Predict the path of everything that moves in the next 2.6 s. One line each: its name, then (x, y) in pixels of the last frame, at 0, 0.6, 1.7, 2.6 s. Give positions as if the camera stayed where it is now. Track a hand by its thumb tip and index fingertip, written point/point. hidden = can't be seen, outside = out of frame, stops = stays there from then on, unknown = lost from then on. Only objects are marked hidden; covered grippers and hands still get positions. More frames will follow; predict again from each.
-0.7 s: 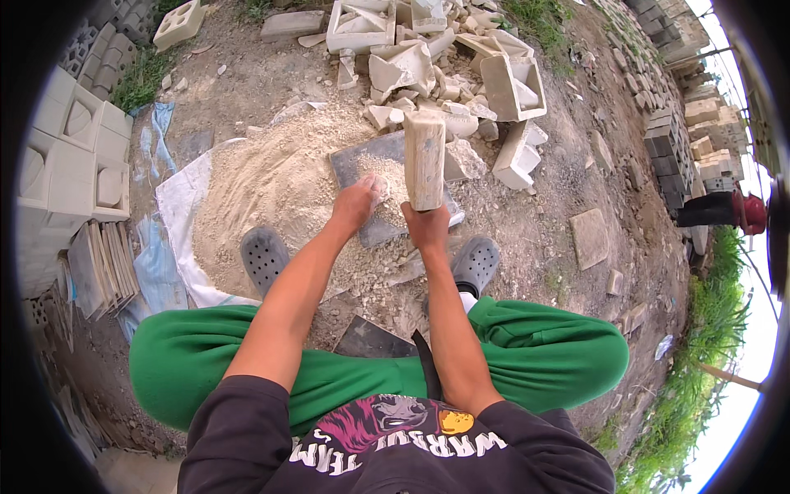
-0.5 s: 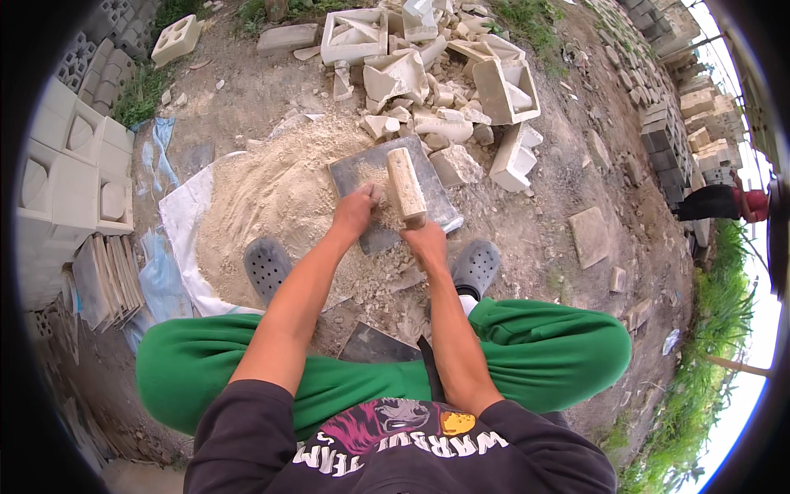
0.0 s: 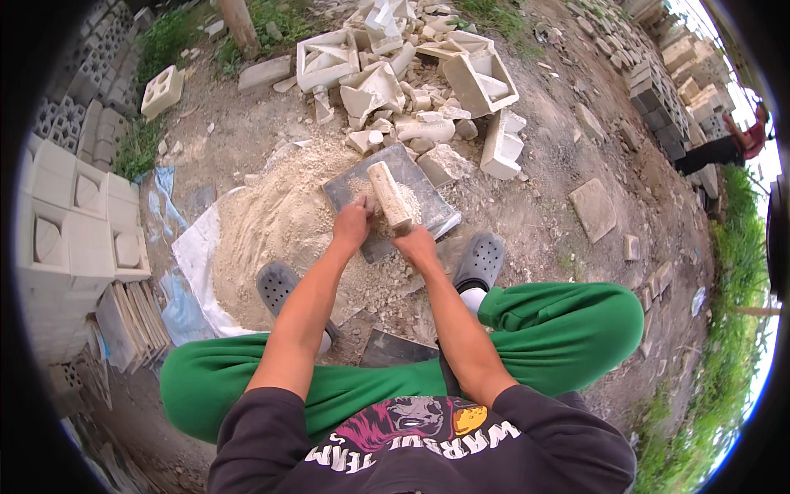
wooden mallet: (389, 196) (412, 198) (400, 212) (408, 206)
left hand: (372, 216)/(369, 204) (372, 225)/(364, 212) (377, 236)/(372, 221) (376, 233)/(373, 222)

